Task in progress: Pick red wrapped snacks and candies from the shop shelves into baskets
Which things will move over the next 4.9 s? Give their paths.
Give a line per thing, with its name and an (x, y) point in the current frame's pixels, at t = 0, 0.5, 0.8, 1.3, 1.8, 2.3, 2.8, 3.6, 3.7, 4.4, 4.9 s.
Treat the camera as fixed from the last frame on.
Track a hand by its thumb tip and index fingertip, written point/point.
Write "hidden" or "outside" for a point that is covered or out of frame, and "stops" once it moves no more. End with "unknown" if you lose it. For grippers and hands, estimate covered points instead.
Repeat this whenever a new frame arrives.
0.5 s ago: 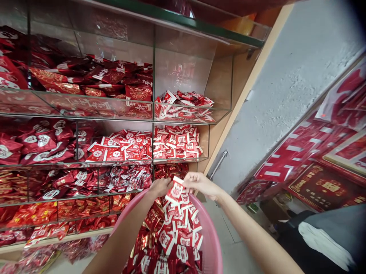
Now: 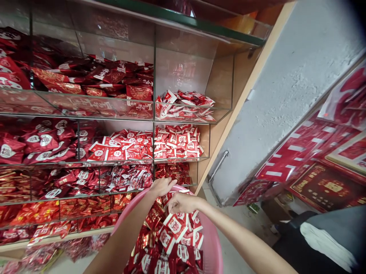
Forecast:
red and white candy packet: hidden hidden hidden hidden (167, 137) (176, 152) (196, 221) (199, 229) stops
right hand: (174, 213)/(171, 215) (168, 201)/(167, 204) (169, 155)/(168, 156) (162, 148)/(164, 152) (171, 137)/(172, 139) (185, 149)/(185, 150) (192, 212)/(194, 210) (185, 190)/(187, 193) (178, 165)/(182, 168) (168, 144)/(172, 142) (167, 145)/(171, 141)

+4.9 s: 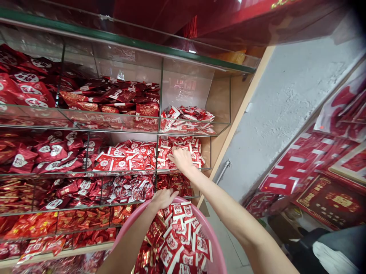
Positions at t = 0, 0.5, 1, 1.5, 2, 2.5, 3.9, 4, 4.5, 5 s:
pink plastic basket: (170, 243) (171, 242) (169, 247) (168, 254) (168, 253) (169, 250) (170, 249) (169, 250) (168, 253) (169, 250)
red and white candy packet: hidden (183, 148) (183, 157) (195, 203) (201, 228) (200, 231) (201, 231) (201, 231) hidden hidden
red and white candy packet: hidden hidden hidden hidden hidden hidden (194, 171) (191, 179) (189, 214) (185, 231)
right hand: (170, 155)/(174, 152) (185, 145)/(185, 146) (192, 155)/(191, 159) (202, 198)/(202, 203) (207, 221)/(209, 226) (207, 224)/(208, 230) (196, 167)/(189, 170) (194, 174)/(187, 178) (192, 220)/(192, 215) (183, 230)/(188, 227)

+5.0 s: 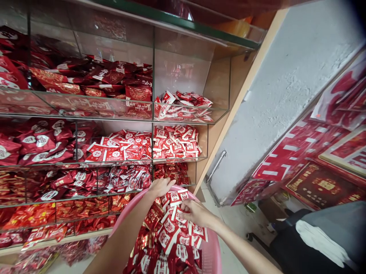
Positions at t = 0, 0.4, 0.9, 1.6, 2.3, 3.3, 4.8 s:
red and white candy packet: hidden hidden (165, 140) (184, 189) (194, 204) hidden hidden
right hand: (179, 216)/(184, 213) (177, 157)/(179, 161) (164, 138)/(165, 140) (193, 185)/(191, 186) (202, 214)/(196, 210) (184, 160)/(180, 156) (185, 152)/(178, 153)

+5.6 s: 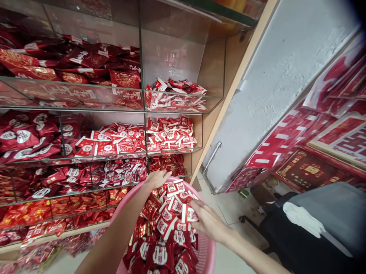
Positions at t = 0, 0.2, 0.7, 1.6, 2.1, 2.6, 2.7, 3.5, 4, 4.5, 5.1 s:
pink plastic basket: (163, 228) (163, 228) (163, 227) (163, 221) (163, 220) (163, 222) (162, 223) (163, 225) (163, 223) stops
red and white candy packet: (190, 214) (191, 231) stops
red and white candy packet: hidden hidden hidden hidden hidden (175, 156) (175, 160) (171, 204) (168, 202) hidden hidden
right hand: (195, 222)/(190, 213) (195, 239)/(190, 227) (193, 243)/(197, 228) (194, 139)/(193, 140) (194, 132)/(193, 135) (186, 159)/(185, 163) (185, 164)/(185, 168) (177, 200)/(180, 200) (175, 198)/(177, 199) (171, 177)/(176, 182) (173, 140)/(177, 144)

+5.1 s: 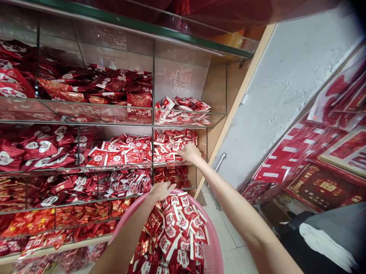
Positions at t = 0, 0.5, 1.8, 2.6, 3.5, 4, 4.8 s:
pink plastic basket: (167, 237) (166, 240) (166, 242) (166, 238) (166, 242) stops
red and white candy packet: (179, 149) (189, 152) (169, 237) stops
red and white candy packet: hidden hidden hidden (180, 146) (183, 157) (194, 238) (188, 245)
right hand: (179, 152)/(182, 156) (190, 151)/(189, 155) (176, 226)/(178, 232) (181, 151)/(183, 144) (187, 166)/(186, 153) (207, 250)/(195, 239) (193, 248)/(189, 247)

